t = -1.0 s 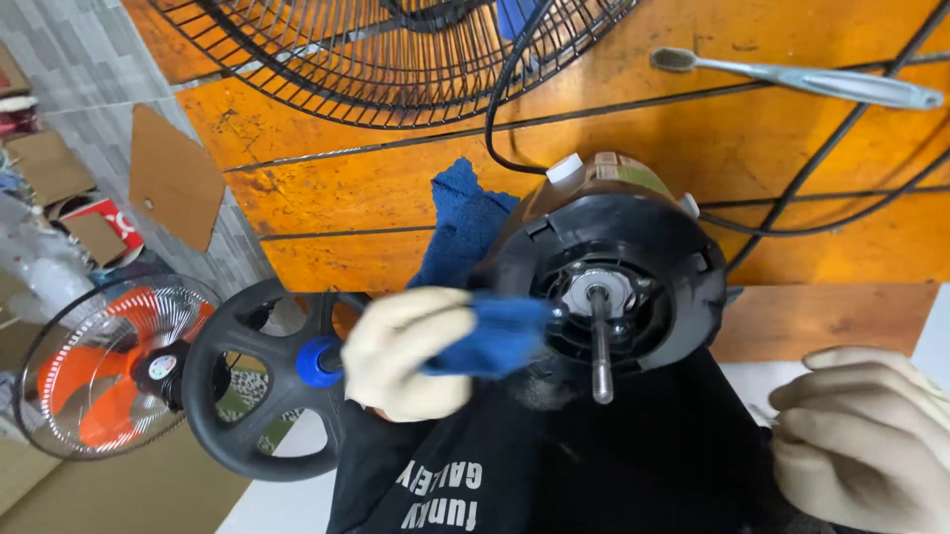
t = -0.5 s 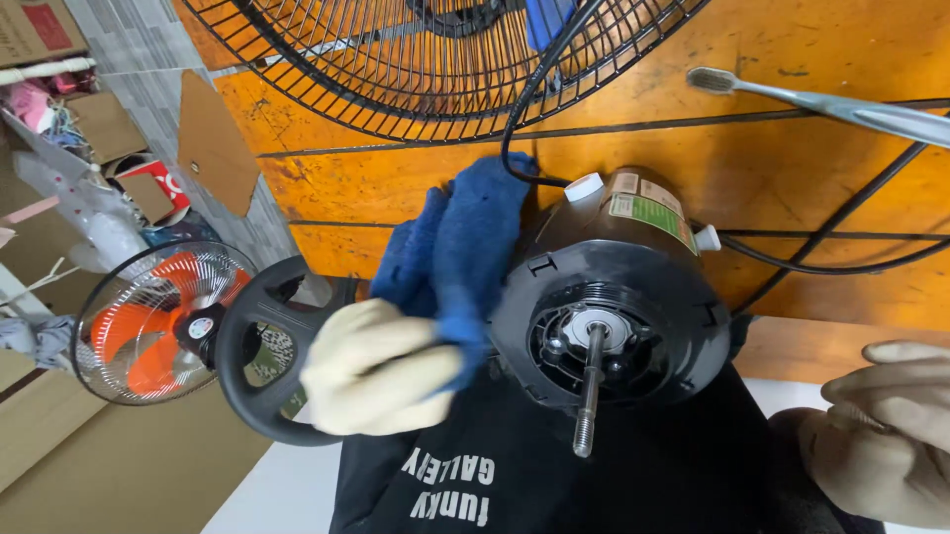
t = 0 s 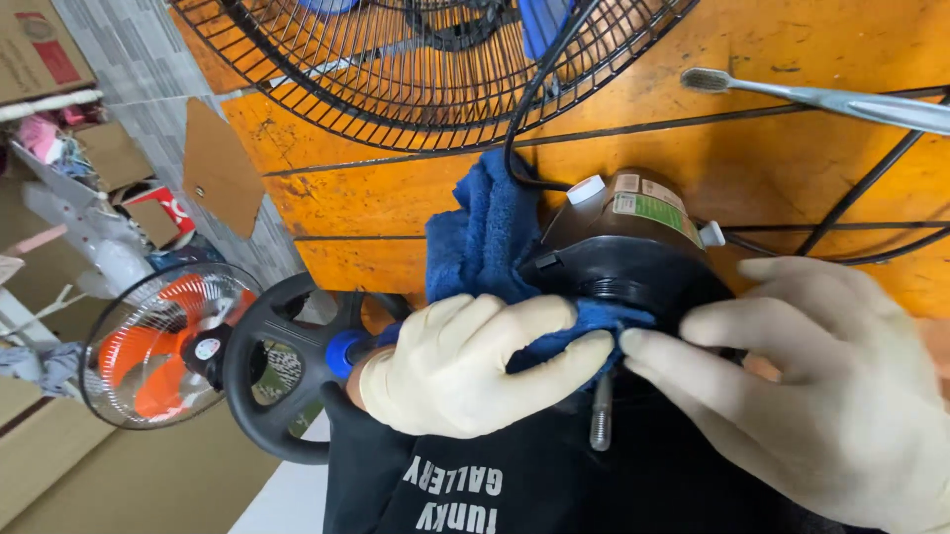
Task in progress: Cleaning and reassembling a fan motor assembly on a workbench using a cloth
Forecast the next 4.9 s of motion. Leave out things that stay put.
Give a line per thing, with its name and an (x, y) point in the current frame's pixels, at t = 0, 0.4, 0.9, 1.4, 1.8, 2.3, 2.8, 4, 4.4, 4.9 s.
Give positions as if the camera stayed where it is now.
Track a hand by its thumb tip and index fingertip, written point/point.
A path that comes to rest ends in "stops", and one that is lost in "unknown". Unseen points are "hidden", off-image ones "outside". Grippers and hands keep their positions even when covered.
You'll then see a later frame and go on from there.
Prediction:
blue cloth: (497, 267) (488, 258) (493, 250) (490, 248) (487, 248) (486, 259) (512, 250) (406, 263) (517, 284) (500, 257)
metal screw: hidden hidden hidden (635, 331) (619, 337) hidden hidden (851, 432) (762, 387) (618, 322)
left hand: (592, 324)/(597, 335) (542, 318)/(583, 313) (569, 344)/(599, 314) (560, 344)/(593, 324) (557, 347)/(581, 331) (560, 360)/(587, 370) (566, 360)/(597, 326) (422, 374)/(382, 350) (525, 363)/(541, 353) (559, 332)/(600, 338)
right hand: (652, 359)/(637, 341) (650, 348)/(641, 316) (682, 346)/(645, 311) (653, 334)/(658, 316) (670, 365)/(631, 320) (763, 413)/(691, 376) (650, 376)/(644, 314) (877, 413)/(885, 438) (779, 421)/(785, 383) (647, 385)/(636, 332)

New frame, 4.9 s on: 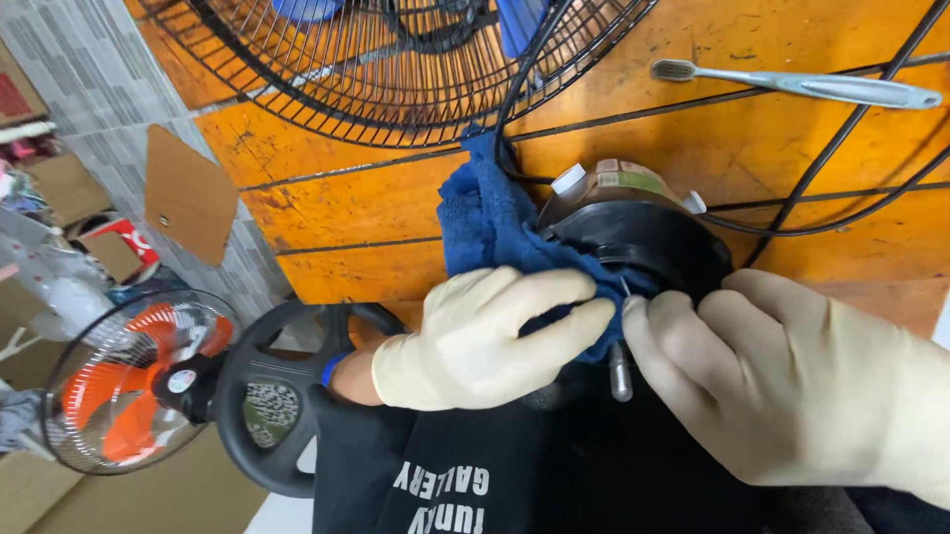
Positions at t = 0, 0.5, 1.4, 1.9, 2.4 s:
blue cloth: (502, 237) (489, 231) (486, 233) (474, 245) (452, 250)
metal screw: (625, 289) (631, 297) (641, 311) (701, 336) (771, 365)
left hand: (567, 307)/(607, 308) (570, 317)/(608, 292) (563, 317)/(605, 292) (499, 326)/(539, 313) (440, 329)/(470, 328)
right hand: (660, 347)/(643, 297) (663, 306)/(646, 274) (685, 302)/(659, 278) unknown

